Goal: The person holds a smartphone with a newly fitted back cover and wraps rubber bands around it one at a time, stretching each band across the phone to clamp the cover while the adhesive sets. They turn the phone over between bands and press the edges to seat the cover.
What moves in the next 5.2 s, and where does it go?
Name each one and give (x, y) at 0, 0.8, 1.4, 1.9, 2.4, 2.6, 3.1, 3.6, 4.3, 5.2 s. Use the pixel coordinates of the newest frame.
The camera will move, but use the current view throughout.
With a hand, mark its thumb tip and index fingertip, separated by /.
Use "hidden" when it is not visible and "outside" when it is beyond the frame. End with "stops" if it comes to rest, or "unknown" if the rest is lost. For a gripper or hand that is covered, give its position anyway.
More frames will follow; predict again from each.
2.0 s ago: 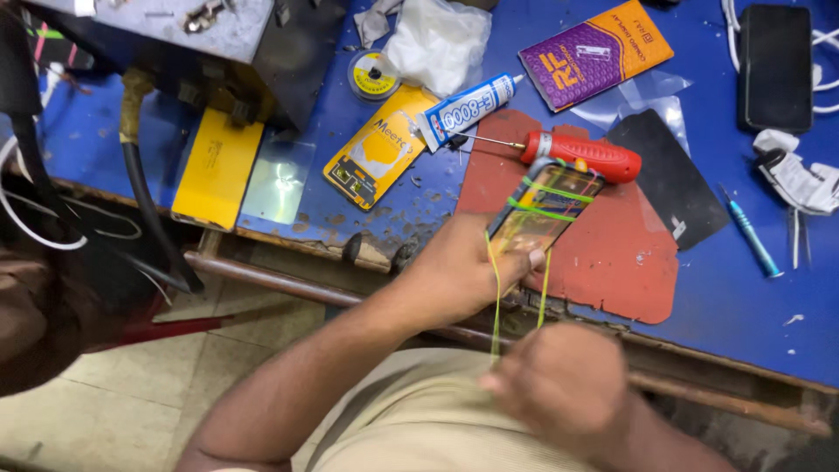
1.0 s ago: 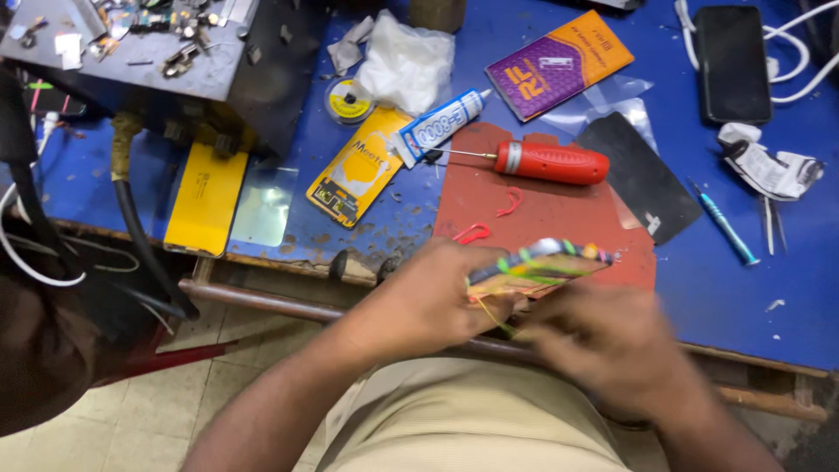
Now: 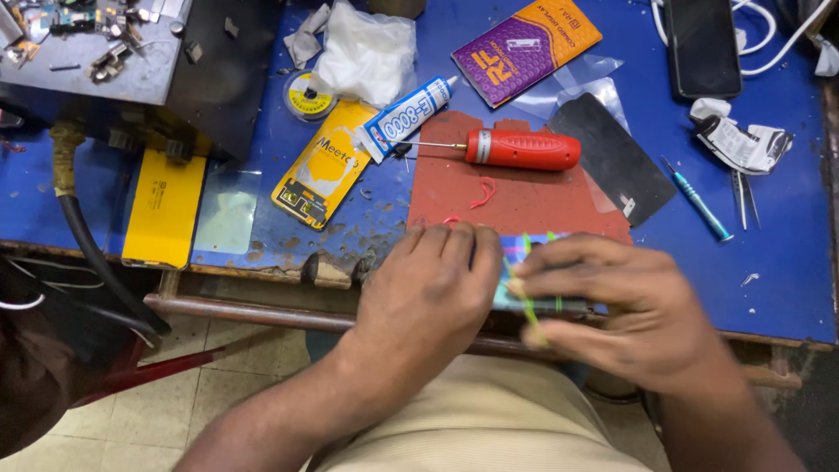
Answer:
smartphone wrapped in rubber bands: (540, 273) (478, 243) (484, 219) (479, 219) (478, 230) (478, 226) (476, 263) (480, 269) (457, 241) (604, 225)
yellow-green rubber band: (528, 309) (452, 316) (461, 293) (463, 292) (463, 300) (465, 297) (466, 328) (471, 333) (466, 297) (605, 297)
left hand: (475, 278)/(482, 240) (428, 236)/(487, 201) (421, 229)/(484, 208) (415, 247)/(461, 209) (416, 224)/(476, 199) (413, 220)/(477, 197) (424, 226)/(501, 228) (431, 236)/(512, 245) (405, 222)/(463, 199) (405, 304)/(402, 293)
right hand: (526, 349)/(519, 282) (532, 273)/(528, 264) (534, 268)/(528, 257) (530, 271)/(523, 262) (532, 258)/(526, 248) (543, 247)/(538, 236) (541, 247)/(551, 231) (542, 248)/(550, 240) (508, 275)/(508, 250) (682, 276)/(524, 227)

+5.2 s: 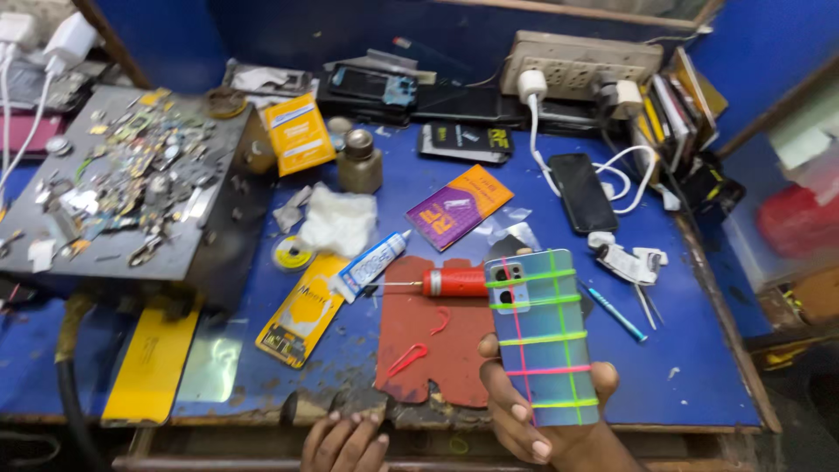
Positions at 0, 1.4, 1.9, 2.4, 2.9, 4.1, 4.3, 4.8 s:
smartphone wrapped in rubber bands: (541, 338) (515, 273) (483, 373) (484, 358) stops
yellow-green rubber band: (557, 404) (532, 333) (529, 394) (529, 375) stops
blue and white E-8000 glue tube: (370, 265) (370, 265) (370, 265) (370, 265) (406, 252) (434, 294) stops
small black glue cap: (368, 290) hidden hidden hidden (498, 283) (485, 279) (485, 280) (471, 283)
left hand: (382, 439)/(378, 427) (364, 297)/(371, 284) (356, 323)/(357, 310) (346, 307)/(347, 284) (420, 270)/(414, 234) (436, 318)/(451, 279) (436, 317)/(451, 277) (434, 324)/(443, 266)
right hand: (615, 376)/(481, 345) (538, 327)/(511, 273) (497, 403)/(481, 372) (505, 363)/(506, 338) (506, 301)/(500, 279) (496, 301)/(495, 280) (495, 302)/(494, 281) (480, 302)/(487, 285)

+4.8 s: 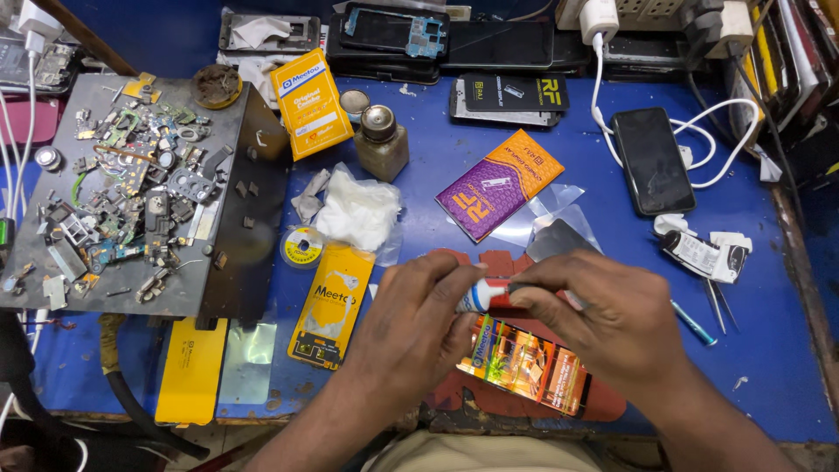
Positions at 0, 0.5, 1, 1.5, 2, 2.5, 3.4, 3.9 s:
blue and white E-8000 glue tube: (465, 298) (381, 298) (314, 273) (291, 305) stops
small black glue cap: (511, 291) (410, 267) (331, 248) stops
crumpled black and white glue tube: (705, 253) (705, 253) (698, 256) (697, 255) (474, 333) (336, 350) (396, 323) (413, 367)
left hand: (468, 319)/(479, 263) (378, 315)/(375, 271) (322, 289)/(299, 256) (355, 320)/(358, 306) (466, 343)/(467, 287) (340, 329)/(355, 297) (431, 308)/(428, 305) (442, 330)/(449, 337)
right hand: (520, 299)/(529, 280) (481, 322)/(476, 276) (684, 275)/(699, 235) (642, 290)/(659, 245) (468, 349)/(478, 294) (472, 263)/(470, 245) (454, 310)/(456, 289) (477, 338)/(467, 320)

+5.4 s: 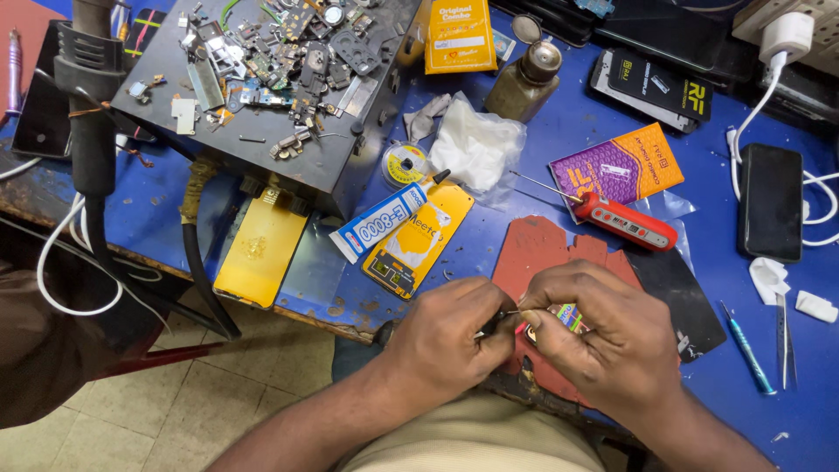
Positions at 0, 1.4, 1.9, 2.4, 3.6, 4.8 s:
smartphone wrapped in rubber bands: (570, 328) (561, 351) (601, 284) (679, 261) (597, 239) (502, 256)
yellow-green rubber band: hidden hidden hidden (687, 335) (640, 308) (533, 312)
crumpled black and white glue tube: (488, 328) (317, 236) (333, 267) stops
left hand: (510, 332)/(503, 317) (325, 269)/(323, 262) (362, 291)/(367, 269) (371, 291)/(375, 272) (606, 215)/(644, 153) (525, 212)/(528, 170)
right hand: (532, 315)/(540, 301) (549, 394)/(595, 308) (574, 320)/(672, 274) (777, 304)/(660, 222) (582, 269)/(621, 189) (776, 277)/(768, 270)

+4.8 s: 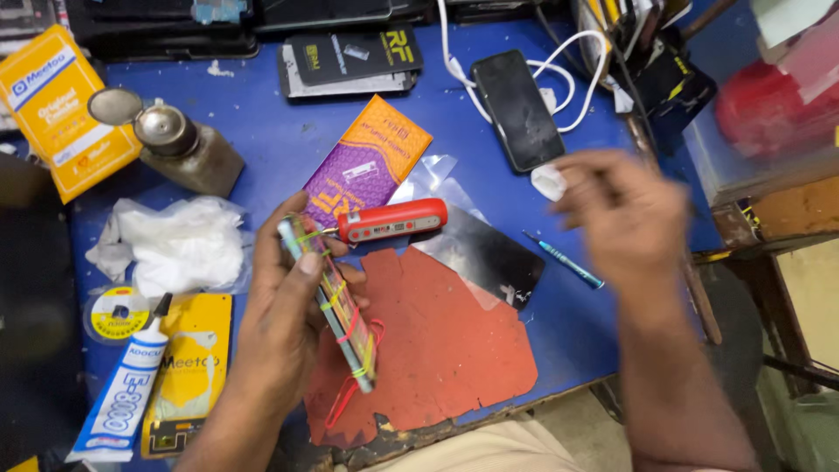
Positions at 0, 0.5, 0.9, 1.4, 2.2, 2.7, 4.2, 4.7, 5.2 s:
smartphone wrapped in rubber bands: (328, 302) (241, 297) (239, 299) (305, 316) (367, 316) (374, 312) stops
yellow-green rubber band: (362, 363) (285, 367) (281, 378) (336, 388) (382, 388) (390, 381) stops
left hand: (313, 254)/(304, 199) (254, 283)/(189, 182) (159, 262)/(188, 188) (276, 271)/(276, 198) (342, 260)/(356, 213) stops
right hand: (560, 174)/(554, 168) (559, 210)/(572, 207) (562, 195)/(559, 187) (581, 230)/(599, 203) (528, 281)/(532, 265) (416, 287)/(412, 268) (407, 291)/(402, 277) stops

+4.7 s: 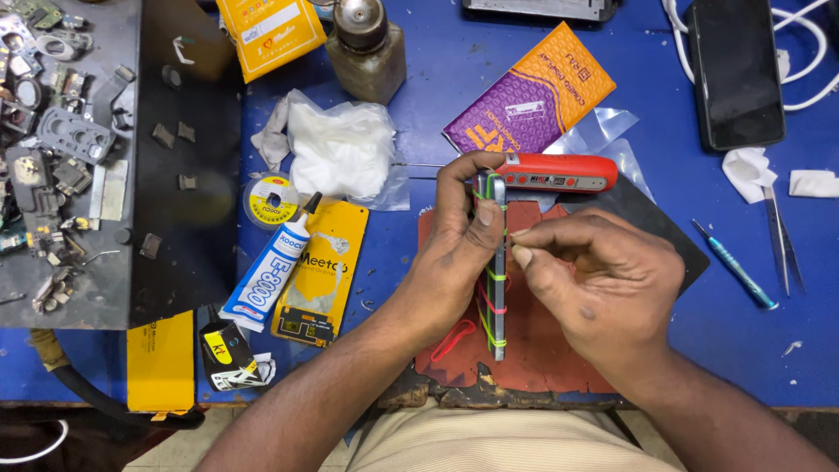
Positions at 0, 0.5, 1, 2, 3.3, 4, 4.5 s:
smartphone wrapped in rubber bands: (493, 266) (492, 265) (490, 263) (491, 260) (479, 277) (476, 272) (465, 221)
yellow-green rubber band: (496, 341) (494, 340) (491, 339) (493, 334) (472, 359) (473, 352) (497, 279)
thin metal pin: (509, 237) (508, 237) (503, 242) (519, 256) (501, 271) (501, 274) hidden
left hand: (491, 203)/(495, 158) (488, 200)/(494, 157) (486, 196)/(498, 160) (493, 194)/(491, 151) (477, 196)/(495, 168) (470, 196)/(479, 164) (432, 191)/(419, 168)
right hand: (526, 256)/(526, 240) (530, 257)/(526, 241) (523, 254)/(522, 237) (546, 259)/(544, 246) (531, 276)/(531, 257) (529, 282)/(527, 266) (528, 280)/(529, 268)

